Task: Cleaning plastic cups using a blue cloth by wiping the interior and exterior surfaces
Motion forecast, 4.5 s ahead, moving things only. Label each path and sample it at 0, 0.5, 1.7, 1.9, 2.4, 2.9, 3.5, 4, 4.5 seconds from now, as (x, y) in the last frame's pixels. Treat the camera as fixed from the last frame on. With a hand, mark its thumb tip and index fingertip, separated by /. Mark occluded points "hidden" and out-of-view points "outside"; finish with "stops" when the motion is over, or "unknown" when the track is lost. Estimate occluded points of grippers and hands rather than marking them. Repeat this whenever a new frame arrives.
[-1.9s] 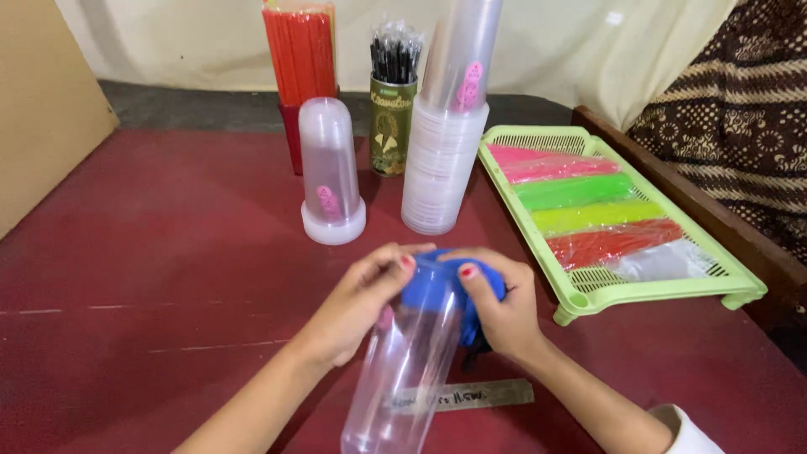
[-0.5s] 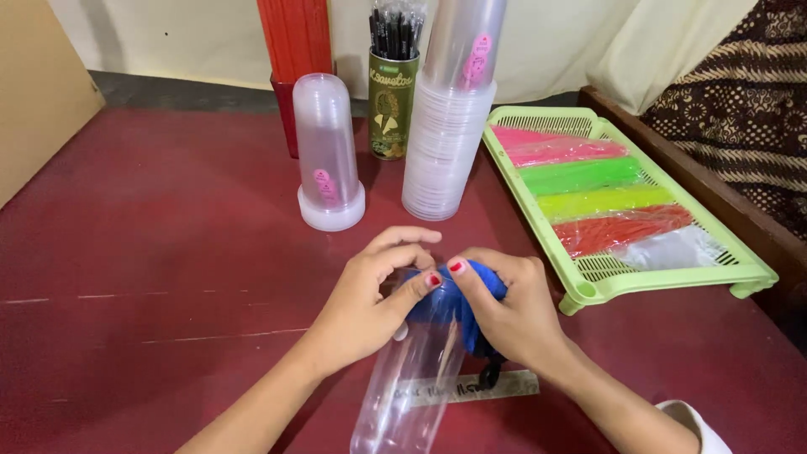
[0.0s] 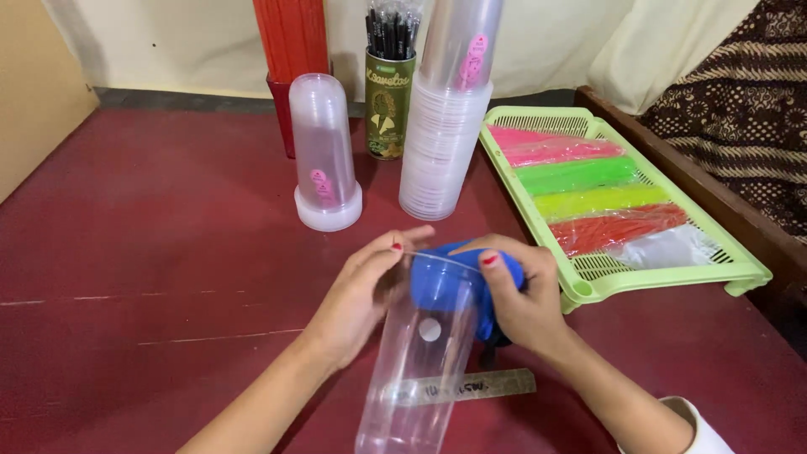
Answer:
clear plastic cup with pink sticker: (419, 359) (443, 359) (422, 313) (396, 297) (372, 332) (375, 300) (424, 241) (587, 211) (484, 100)
blue cloth with black trim: (464, 288) (471, 285) (483, 229) (482, 242) (513, 264) stops
short stack of upside-down clear cups: (324, 154) (324, 154) (324, 154) (324, 154) (324, 154) (324, 154) (322, 156) (396, 215) (404, 249)
left hand: (408, 250)/(413, 261) (412, 249)/(414, 271) (356, 208)/(367, 240) (343, 214)/(372, 220) (394, 253)/(403, 274) (359, 245)/(366, 244) (340, 220)/(280, 162) (410, 279)/(370, 222) (379, 248)/(349, 176)
right hand: (483, 243)/(450, 256) (474, 235)/(450, 260) (477, 224)/(482, 205) (470, 253)/(484, 225) (454, 329)/(413, 257) (407, 357)/(399, 267) (405, 306)/(420, 254) (471, 288)/(525, 202) (406, 202)/(480, 138)

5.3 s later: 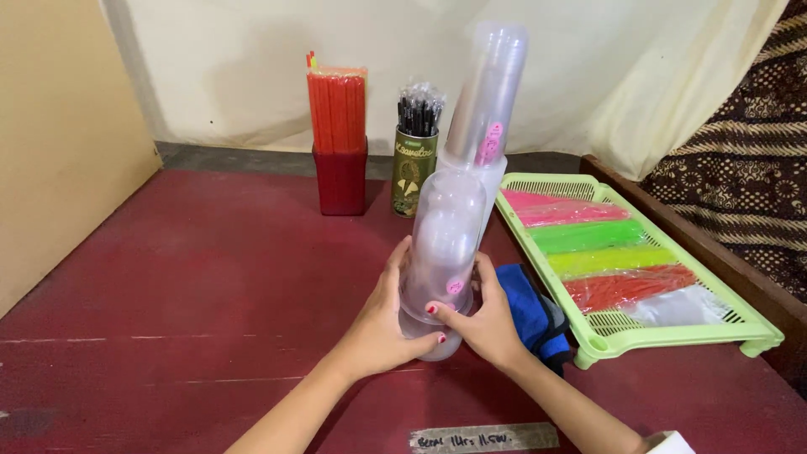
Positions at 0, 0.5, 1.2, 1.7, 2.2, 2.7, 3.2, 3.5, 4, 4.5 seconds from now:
clear plastic cup with pink sticker: (444, 248) (443, 256) (445, 264) (448, 266) (446, 268) (450, 268) (449, 272) stops
left hand: (442, 335)/(406, 239) (435, 338)/(402, 243) (435, 346)/(420, 256) (443, 353)/(425, 260) (429, 340)/(420, 273) (428, 360)/(413, 262) (426, 362)/(417, 267) (438, 351)/(427, 265) (435, 352)/(423, 289) (434, 354)/(421, 292)
right hand: (427, 304)/(452, 260) (425, 312)/(454, 266) (423, 319)/(459, 272) (424, 327)/(456, 278) (445, 337)/(464, 265) (447, 332)/(457, 280) (450, 334)/(454, 281) (450, 335)/(453, 285) (452, 337)/(453, 286) (450, 345)/(451, 295)

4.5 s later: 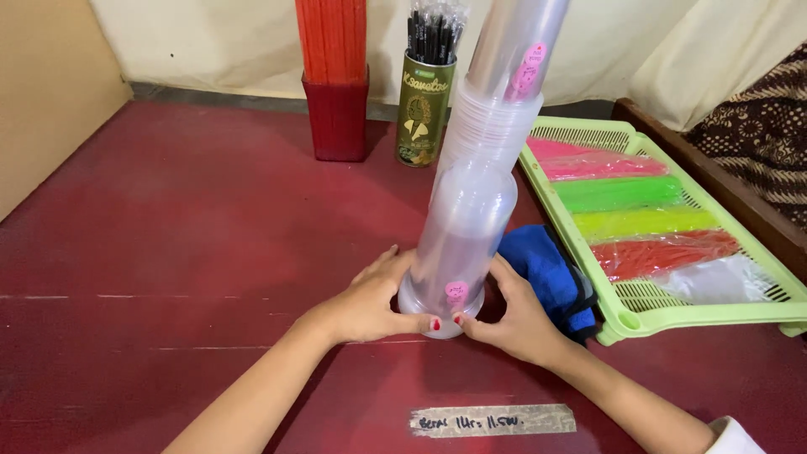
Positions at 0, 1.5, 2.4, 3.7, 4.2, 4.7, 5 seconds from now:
clear plastic cup with pink sticker: (460, 240) (480, 221) (480, 265) hidden hidden hidden hidden
short stack of upside-down clear cups: (453, 265) (478, 248) (477, 283) (501, 312) (513, 353) (522, 310) (444, 240)
left hand: (440, 329)/(426, 256) (446, 325)/(448, 267) (420, 272)/(454, 313) (432, 292)/(449, 295) (449, 283)/(476, 309) (430, 273)/(463, 289) (423, 271)/(432, 271)
right hand: (457, 316)/(461, 260) (475, 320)/(488, 247) (493, 285)/(470, 283) (509, 277)/(480, 297) (500, 271)/(492, 297) (513, 284)/(493, 286) (494, 311)/(466, 265)

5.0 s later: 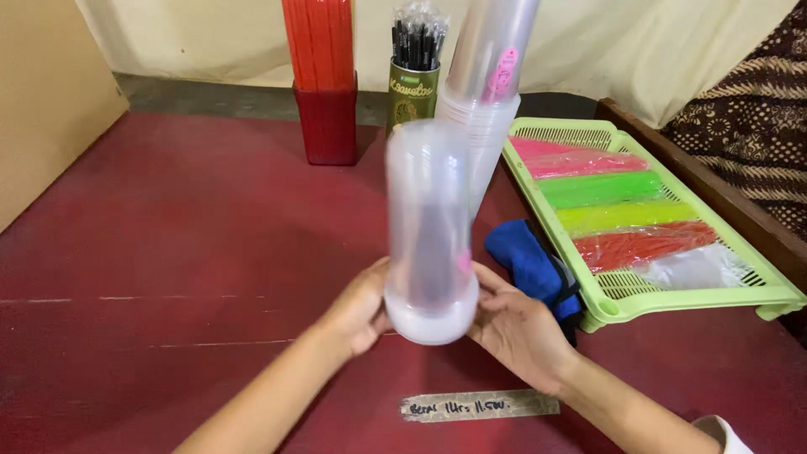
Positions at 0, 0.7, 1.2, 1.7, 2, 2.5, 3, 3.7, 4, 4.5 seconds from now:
short stack of upside-down clear cups: (430, 237) (441, 268) (406, 225) (393, 208) (381, 197) (350, 192) (366, 177) (375, 158) stops
left hand: (411, 268)/(420, 267) (375, 234)/(377, 276) (364, 224)/(373, 225) (406, 295)/(336, 189) (382, 278)/(354, 206) (357, 272)/(340, 211) (357, 254)/(324, 215) (382, 270)/(381, 245) (395, 282)/(385, 250) (405, 296)/(392, 261)
right hand: (478, 302)/(451, 260) (422, 357)/(454, 321) (445, 313)/(471, 245) (420, 367)/(403, 311) (420, 369)/(403, 317) (420, 367)/(403, 321) stops

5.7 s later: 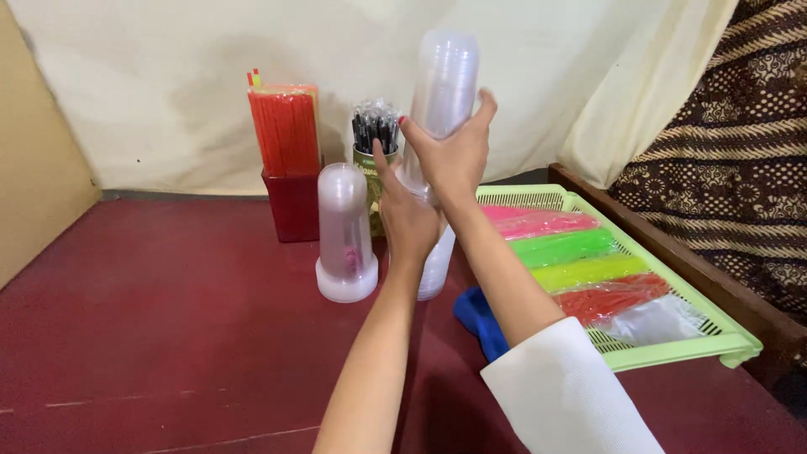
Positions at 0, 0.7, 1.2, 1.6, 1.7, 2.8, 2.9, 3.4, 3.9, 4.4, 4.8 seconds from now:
clear plastic cup with pink sticker: (440, 111) (443, 117) (447, 116) (450, 119) (451, 120) (462, 121) (467, 118) (507, 133) (574, 158) (462, 337) (472, 329)
tall stack of clear plastic cups: (432, 183) (435, 184) (439, 182) (443, 185) (444, 187) (450, 187) (452, 190) stops
left hand: (444, 191)/(374, 140) (465, 199)/(384, 144) (466, 201)/(391, 146) (465, 209)/(399, 152) (466, 208)/(397, 156) (477, 212)/(437, 172) (480, 213)/(437, 172) (487, 218)/(429, 176) (428, 219)/(398, 181) (406, 377)/(379, 295) (395, 349)/(408, 302)
right hand: (401, 122)/(477, 87) (418, 137)/(445, 116) (427, 139)/(435, 110) (445, 143)/(425, 113) (443, 139)/(429, 115) (438, 156)/(460, 125) (438, 147)/(474, 113) (466, 41)/outside (476, 229)/(562, 147) (466, 375)/(466, 286) (446, 383)/(461, 298)

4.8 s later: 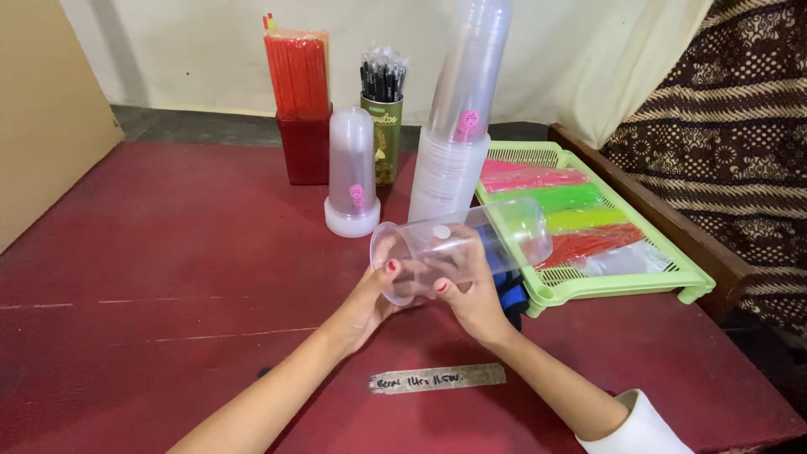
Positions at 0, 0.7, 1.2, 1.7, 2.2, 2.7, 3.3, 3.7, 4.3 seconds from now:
blue cloth with black trim: (509, 288) (468, 250) (460, 259) (440, 274) (444, 282) (437, 266) (433, 262) (425, 256) (421, 268)
clear plastic cup with pink sticker: (459, 250) (399, 249) (408, 259) (407, 264) (386, 244) (381, 239) (384, 237) (381, 235) (361, 234)
tall stack of clear plastic cups: (455, 132) (455, 132) (455, 132) (455, 132) (455, 132) (435, 123) (421, 118) (414, 117) (412, 117)
left hand: (394, 259)/(406, 230) (385, 295)/(349, 252) (386, 300)/(355, 245) (375, 290)/(355, 254) (369, 275)/(328, 224) (364, 269)/(324, 230) (367, 268)/(327, 232) (366, 264)/(326, 231) (362, 273)/(318, 247)
right hand: (435, 288)/(452, 227) (461, 299)/(453, 250) (456, 280)/(452, 249) (439, 291)/(433, 260) (440, 272)/(435, 253) (429, 260)/(421, 233) (424, 254)/(413, 224) (417, 253)/(407, 221) (423, 283)/(413, 255)

